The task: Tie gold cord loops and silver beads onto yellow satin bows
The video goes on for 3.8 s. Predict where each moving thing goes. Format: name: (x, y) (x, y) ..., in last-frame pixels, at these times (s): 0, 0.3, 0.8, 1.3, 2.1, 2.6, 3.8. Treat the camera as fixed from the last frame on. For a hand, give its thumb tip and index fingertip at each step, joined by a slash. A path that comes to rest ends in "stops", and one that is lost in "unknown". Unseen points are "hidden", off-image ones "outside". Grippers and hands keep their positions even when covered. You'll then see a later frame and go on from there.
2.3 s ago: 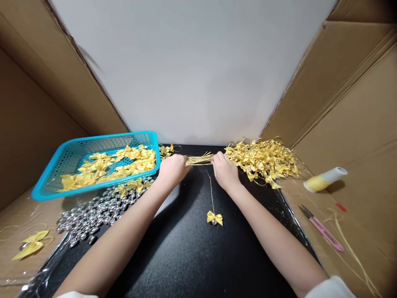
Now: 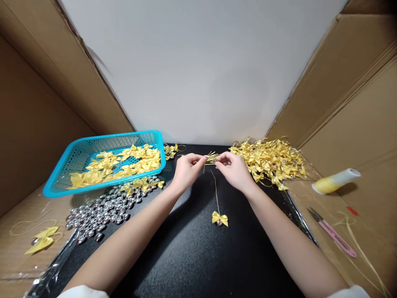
short gold cord piece: (210, 160) (209, 161) (212, 161) (213, 162) (212, 163) (212, 164) (232, 224)
left hand: (207, 157)/(207, 163) (207, 157)/(206, 163) (210, 157)/(207, 156) (215, 161)/(213, 159) (212, 160)/(209, 155) (214, 168)/(211, 163) (217, 216)/(214, 212)
right hand: (216, 163)/(217, 164) (215, 162)/(217, 163) (218, 159)/(220, 158) (216, 160)/(219, 160) (213, 159)/(217, 155) (216, 159)/(213, 161) (229, 217)/(228, 222)

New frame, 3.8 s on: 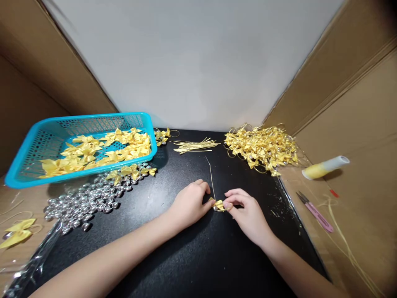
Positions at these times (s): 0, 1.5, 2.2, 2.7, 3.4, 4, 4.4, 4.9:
yellow satin bow with silver bead: (219, 205) (217, 201) (217, 200) (218, 199) (216, 201) (216, 196) (212, 189) (206, 180)
short gold cord piece: (226, 209) (223, 210) (224, 209) (223, 208) (213, 202) (212, 196) (207, 189) (200, 180)
needle with yellow thread: (211, 176) (213, 178) (213, 177) (214, 177) (213, 178) (218, 202) (220, 210) (224, 195)
left hand: (212, 202)/(209, 198) (222, 208)/(218, 203) (222, 204)/(218, 204) (222, 203)/(220, 203) (218, 205)/(215, 210) (218, 198)/(214, 201) (214, 190)/(211, 192) (207, 182)/(204, 185)
right hand: (224, 203)/(222, 207) (222, 200)/(220, 205) (223, 200)/(220, 205) (223, 200)/(221, 204) (222, 200)/(218, 200) (219, 208)/(222, 211) (221, 225)/(231, 230) (233, 212)/(232, 205)

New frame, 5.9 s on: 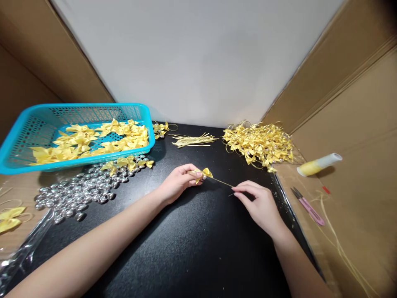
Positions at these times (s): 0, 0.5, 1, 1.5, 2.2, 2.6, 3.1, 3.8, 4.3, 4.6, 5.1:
yellow satin bow with silver bead: (205, 174) (205, 172) (208, 183) (214, 195) (215, 199) (214, 197) (215, 197) (209, 179) (204, 186) (217, 235) (216, 193)
short gold cord piece: (198, 171) (197, 170) (203, 183) hidden hidden hidden (210, 195) (203, 169) (193, 176) (208, 220) (206, 188)
needle with yellow thread: (226, 184) (227, 185) (234, 189) (239, 194) (240, 194) (241, 193) (236, 198) (217, 202) (215, 199) (220, 209) (224, 184)
left hand: (205, 175)/(199, 177) (204, 174)/(199, 175) (207, 185)/(204, 188) (209, 196)/(209, 200) (211, 201)/(213, 205) (210, 199)/(209, 203) (214, 200)/(210, 202) (209, 181)/(203, 184) (203, 187)/(196, 189) (220, 231)/(214, 227) (217, 196)/(210, 198)
right hand: (236, 192)/(232, 193) (248, 184)/(247, 187) (272, 190)/(269, 197) (278, 191)/(275, 198) (278, 189)/(276, 195) (281, 186)/(280, 193) (269, 198)/(270, 202) (228, 228)/(223, 233) (223, 199)/(221, 202) (219, 184)/(219, 185) (230, 174)/(232, 177)

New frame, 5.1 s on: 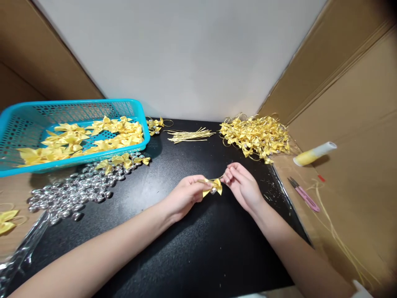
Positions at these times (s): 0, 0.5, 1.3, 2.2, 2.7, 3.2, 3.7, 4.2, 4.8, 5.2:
needle with yellow thread: (221, 177) (219, 191) (220, 190) (222, 189) (221, 190) (221, 189) (221, 189) (220, 190) (221, 186) hidden
right hand: (227, 167)/(229, 170) (223, 191)/(220, 193) (227, 189)/(222, 193) (229, 188)/(223, 191) (228, 189)/(222, 191) (228, 189)/(222, 193) (228, 189)/(221, 194) (224, 190)/(220, 195) (221, 190)/(219, 193) (222, 193)/(220, 193)

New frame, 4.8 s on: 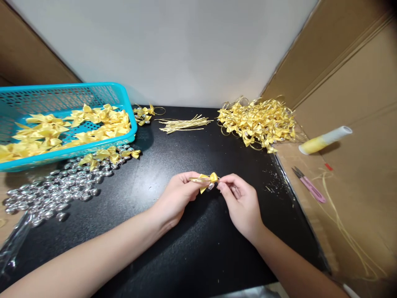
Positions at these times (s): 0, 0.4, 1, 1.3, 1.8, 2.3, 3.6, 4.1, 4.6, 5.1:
yellow satin bow with silver bead: (210, 181) (206, 179) (209, 181) (212, 181) (211, 181) (202, 169) (200, 166) (201, 166) (195, 163) (197, 168)
short gold cord piece: (197, 180) (200, 182) (217, 180) (217, 179) (206, 180) (196, 169) (192, 164) (192, 164) (188, 162) (191, 166)
needle with yellow thread: (218, 180) hidden hidden hidden (215, 188) (220, 181) (224, 186) (222, 187) (219, 175) (225, 178)
left hand: (212, 182)/(205, 187) (211, 180)/(206, 184) (213, 184)/(210, 187) (212, 185)/(209, 188) (213, 183)/(208, 186) (205, 170)/(201, 173) (201, 167)/(197, 170) (201, 167)/(193, 171) (197, 164)/(190, 168) (201, 167)/(192, 171)
right hand: (219, 184)/(216, 187) (220, 188)/(217, 189) (219, 182)/(215, 187) (219, 183)/(215, 188) (221, 188)/(217, 189) (242, 194)/(239, 198) (250, 195)/(255, 191) (245, 177)/(242, 187) (244, 184)/(240, 189) (253, 190)/(248, 191)

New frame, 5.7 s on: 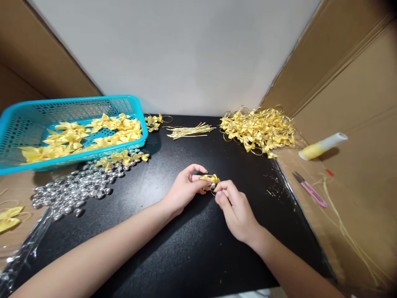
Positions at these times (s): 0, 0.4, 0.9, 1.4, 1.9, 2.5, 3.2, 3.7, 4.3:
yellow satin bow with silver bead: (212, 180) (204, 171) (206, 174) (215, 184) (216, 181) (217, 183) stops
short gold cord piece: (204, 176) (197, 171) (199, 171) (210, 171) (211, 168) (212, 166) (213, 171) (214, 167) (211, 166)
needle with yellow thread: (214, 193) (225, 180) (220, 187) (219, 192) (216, 192) (217, 189) hidden hidden hidden
left hand: (214, 182)/(206, 174) (205, 173)/(202, 168) (207, 176)/(197, 171) (217, 184)/(217, 182) (220, 186)/(216, 178) (219, 184)/(218, 180) (219, 186)/(211, 190) (215, 182)/(212, 187) (213, 179)/(210, 184)
right hand: (218, 192)/(216, 194) (255, 179)/(252, 189) (237, 186)/(232, 195) (221, 190)/(218, 192) (222, 190)/(222, 196) stops

